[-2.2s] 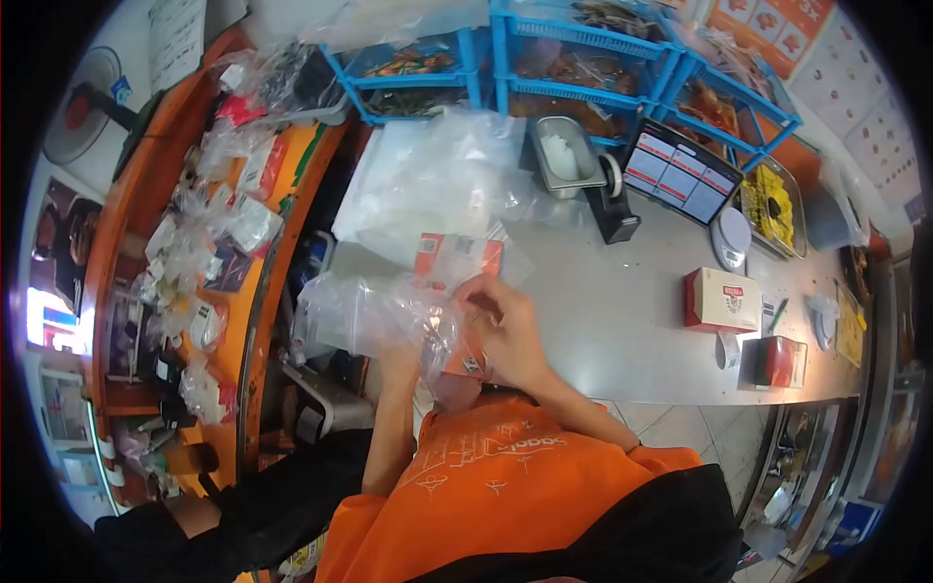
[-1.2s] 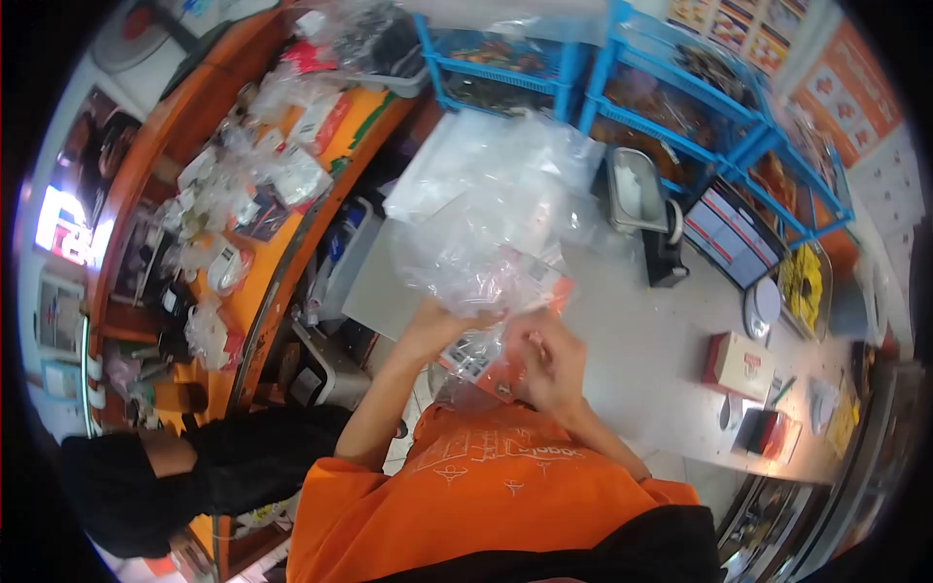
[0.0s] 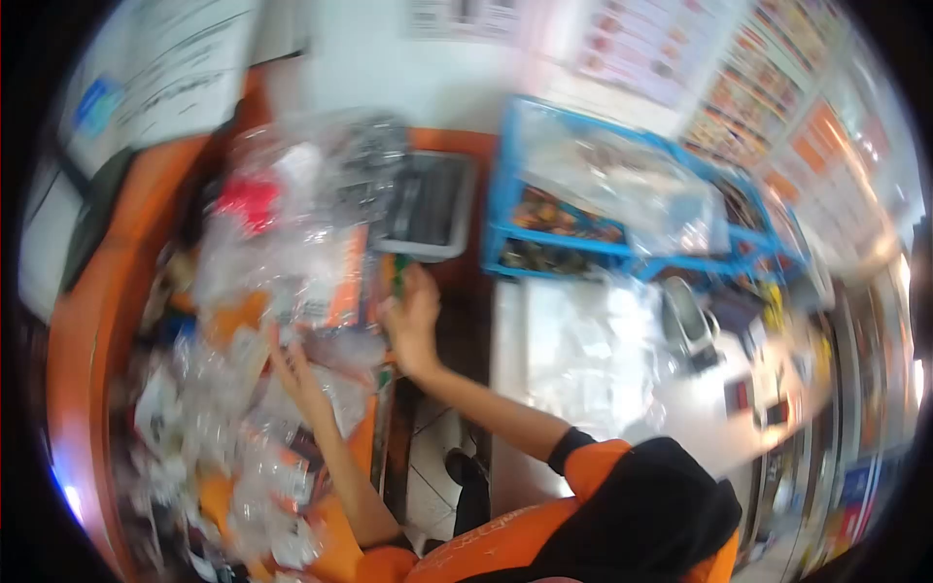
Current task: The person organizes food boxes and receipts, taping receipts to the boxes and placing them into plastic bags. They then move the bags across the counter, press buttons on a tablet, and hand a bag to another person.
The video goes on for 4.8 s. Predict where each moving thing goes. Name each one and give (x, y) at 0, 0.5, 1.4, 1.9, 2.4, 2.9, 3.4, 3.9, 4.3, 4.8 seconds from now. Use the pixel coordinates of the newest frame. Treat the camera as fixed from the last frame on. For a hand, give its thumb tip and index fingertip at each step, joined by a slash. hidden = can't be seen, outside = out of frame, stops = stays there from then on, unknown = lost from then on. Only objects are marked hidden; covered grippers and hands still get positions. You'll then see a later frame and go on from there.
cream food box with red sides: (738, 391) (738, 391) (689, 425) (680, 422) (680, 422) (679, 425) (687, 419) stops
white paper receipt: (763, 414) (763, 414) (763, 414) (709, 419) (709, 426) (681, 429) (684, 424) (696, 423) stops
left hand: (305, 341)/(285, 319) (323, 312)/(276, 301) (705, 412)/(680, 390) (727, 405)/(714, 388) (722, 421)/(719, 406) (682, 446)/(673, 449) (688, 459)/(678, 461) (697, 450)/(695, 467) (691, 451)/(684, 472) (747, 454)/(737, 466)
right hand: (370, 309)/(382, 274) (620, 372)/(632, 359) (731, 416)/(738, 390) (731, 431)/(727, 417) (717, 367)/(714, 368) (698, 393)/(697, 388) (719, 349)/(717, 349) (731, 385)/(730, 384) (692, 448)/(698, 450) (786, 420)/(789, 386)

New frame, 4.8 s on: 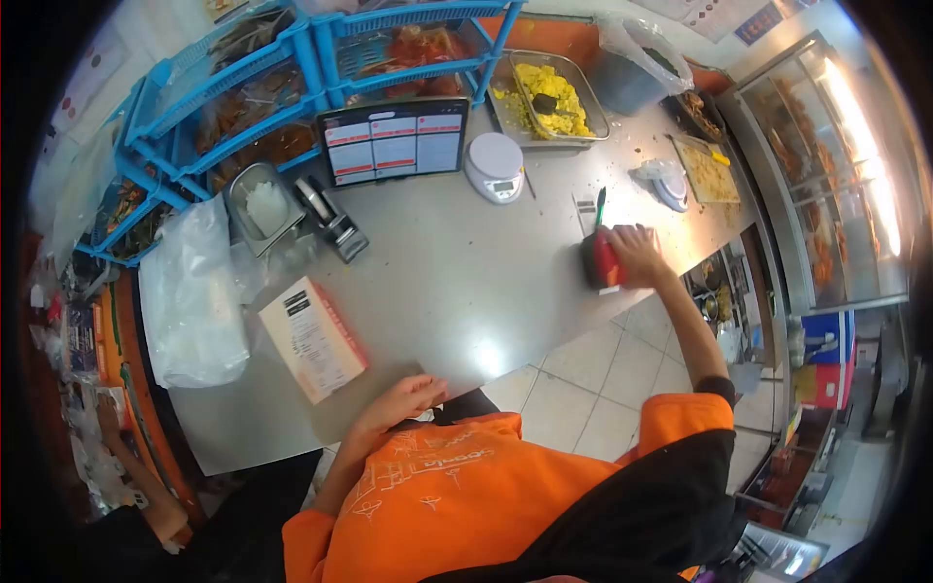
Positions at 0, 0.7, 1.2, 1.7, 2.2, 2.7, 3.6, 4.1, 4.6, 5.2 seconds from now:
red food box: (609, 259) (410, 321) (419, 339) (419, 339) (419, 339) (419, 339) (426, 318) (426, 339) (412, 328) (412, 328)
white paper receipt: (586, 214) (502, 249) (389, 374) (407, 336) (441, 327) (453, 318) (425, 318) (443, 339) (419, 337) (419, 337)
clear plastic bag: hidden hidden hidden hidden hidden hidden hidden hidden (195, 303) (182, 352)
left hand: (446, 384)/(444, 401) (473, 297)/(451, 282) (371, 354)/(368, 337) (415, 338)/(403, 325) (473, 374)/(471, 379) (478, 370)/(478, 368) (447, 330)/(394, 275) (241, 302)/(240, 286) (162, 308)/(159, 305) (173, 370)/(197, 364)
right hand: (621, 285)/(599, 226) (527, 305)/(518, 289) (343, 236)/(344, 230) (358, 308)/(352, 303) (356, 247)/(360, 240) (374, 243)/(373, 239) (461, 369)/(478, 366) (477, 310)/(462, 281) (374, 300)/(366, 266) (185, 303)/(186, 298)

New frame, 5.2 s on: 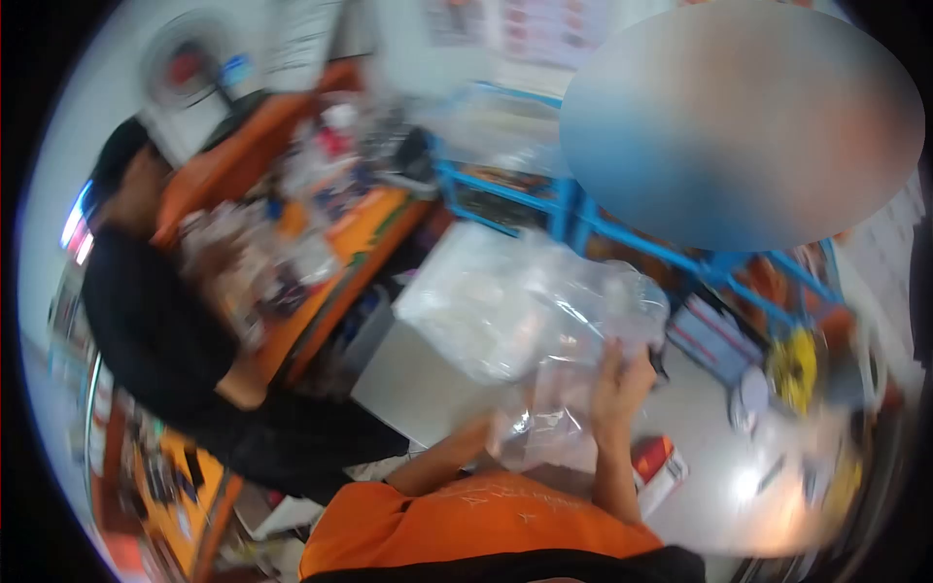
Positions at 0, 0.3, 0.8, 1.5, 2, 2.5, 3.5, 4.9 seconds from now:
red food box: (656, 469) (656, 469) (656, 469) (656, 469) (656, 469) (656, 478) (472, 454) (447, 419)
white paper receipt: (665, 480) (665, 480) (665, 480) (665, 480) (665, 480) (665, 486) (469, 464) (429, 427)
clear plastic bag: (576, 372) (556, 395) (567, 396) (549, 505) (480, 480) (474, 455) (464, 464) (419, 416)
left hand: (578, 383)/(592, 395) (511, 427)/(532, 409) (520, 473)/(518, 446) (442, 489)/(434, 480) (455, 469)/(451, 458) (445, 457)/(443, 454) (404, 476)/(406, 437) (355, 430)/(359, 394)
right hand: (606, 345)/(603, 341) (624, 355)/(641, 337) (614, 359)/(663, 332) (637, 472)/(632, 481) (710, 391)/(721, 367) (653, 501)/(630, 469) (446, 482)/(434, 435) (395, 432)/(391, 424)

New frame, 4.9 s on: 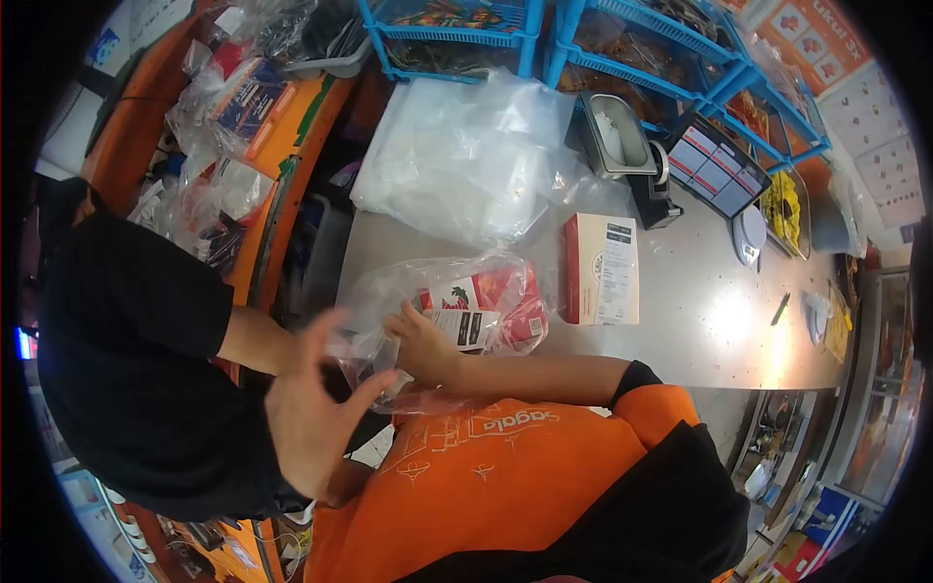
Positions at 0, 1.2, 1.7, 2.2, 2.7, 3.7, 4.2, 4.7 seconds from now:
red food box: (481, 309) (492, 307) (512, 317) (523, 300) (552, 305) (524, 300) (521, 282) (514, 296)
white paper receipt: (464, 326) (504, 318) (517, 327) (537, 312) (556, 313) (523, 309) (515, 269) (506, 274)
clear plastic bag: (437, 318) (503, 309) (533, 324) (491, 310) (537, 293) (529, 321) (510, 313) (496, 318)
left hand: (377, 373)/(363, 319) (537, 305)/(527, 285) (367, 411)/(316, 305) (519, 336)/(516, 264) (552, 304)/(544, 297) (515, 315)/(498, 317) (483, 299)/(478, 298) (465, 316)/(463, 299)
right hand: (405, 348)/(397, 340) (616, 324)/(593, 299) (666, 388)/(673, 327) (475, 342)/(473, 323) (610, 134)/(610, 133) (709, 214)/(709, 215) (505, 317)/(520, 311) (508, 295)/(512, 286)

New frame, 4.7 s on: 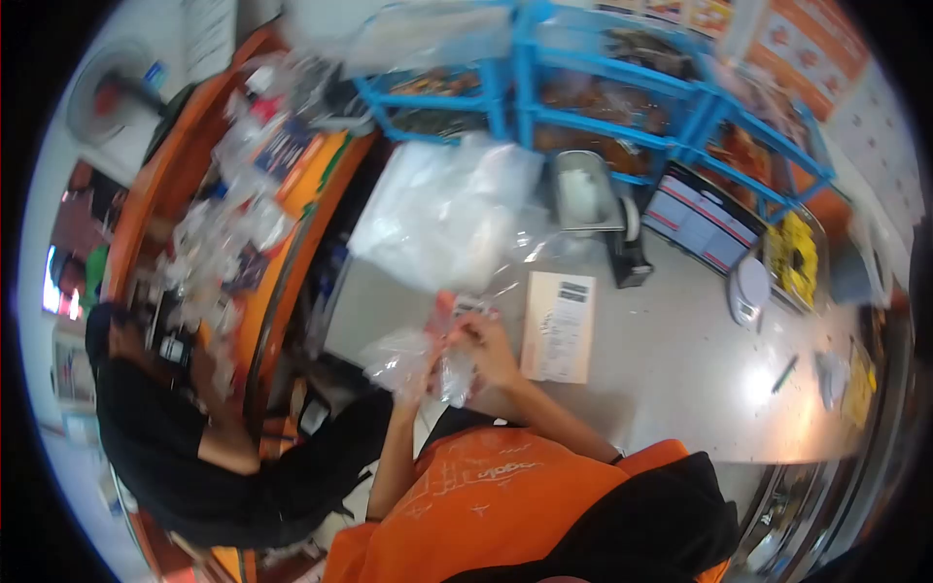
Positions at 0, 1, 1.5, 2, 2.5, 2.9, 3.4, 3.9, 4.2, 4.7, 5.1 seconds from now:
red food box: (459, 343) (450, 335) (332, 338) (108, 247) (101, 235) hidden hidden hidden hidden hidden hidden
white paper receipt: (464, 324) (404, 314) (370, 309) (116, 234) hidden hidden hidden hidden hidden hidden hidden
clear plastic bag: (430, 359) (421, 360) (297, 327) (96, 251) (100, 232) hidden hidden hidden hidden hidden hidden
clear plastic bag: hidden hidden hidden hidden hidden hidden (450, 231) (452, 233) (442, 233) (471, 246) (466, 294)
left hand: (422, 355)/(425, 341) (431, 349)/(432, 329) (312, 310)/(297, 289) (179, 393)/(165, 381) (229, 419)/(229, 412) (251, 364)/(255, 355) (339, 306)/(338, 291) (371, 338)/(375, 334) (366, 331)/(368, 322) (410, 222)/(396, 187) (460, 283)/(444, 264)
right hand: (449, 341)/(455, 333) (449, 340)/(449, 335) (345, 275)/(346, 264) (115, 227)/(125, 213) (144, 241)/(144, 218) (444, 219)/(449, 218) (418, 187)/(414, 184) (434, 224)/(432, 221) (433, 166)/(429, 166) (497, 130)/(492, 170) (488, 301)/(500, 294)

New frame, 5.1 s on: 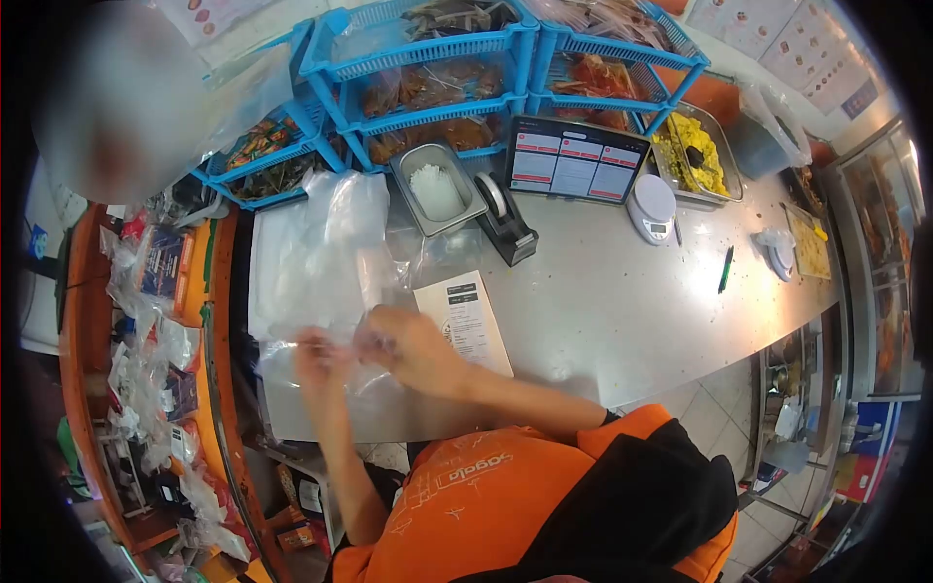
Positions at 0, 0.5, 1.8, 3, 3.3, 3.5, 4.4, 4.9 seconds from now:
cream food box with red sides: (465, 324) (465, 324) (460, 330) (399, 399) (311, 420) (339, 393) (380, 381) (473, 355)
white paper receipt: (469, 325) (469, 325) (469, 328) (385, 400) (294, 423) (327, 393) (424, 368) (477, 352)
clear plastic bag: (343, 357) (356, 378) (368, 395) (280, 451) (271, 430) (294, 387) (342, 416) (445, 350)
left hand: (334, 348)/(316, 333) (331, 411)/(322, 385) (353, 432)/(322, 407) (240, 506)/(222, 461) (200, 474)/(196, 430) (217, 460)/(204, 420) (316, 476)/(272, 424) (426, 380)/(415, 346)
right hand: (367, 353)/(376, 341) (557, 221)/(552, 183) (447, 385)/(440, 344) (386, 443)/(322, 430) (349, 351)/(367, 342) (340, 211)/(334, 212) (340, 418)/(336, 404) (437, 407)/(434, 366)

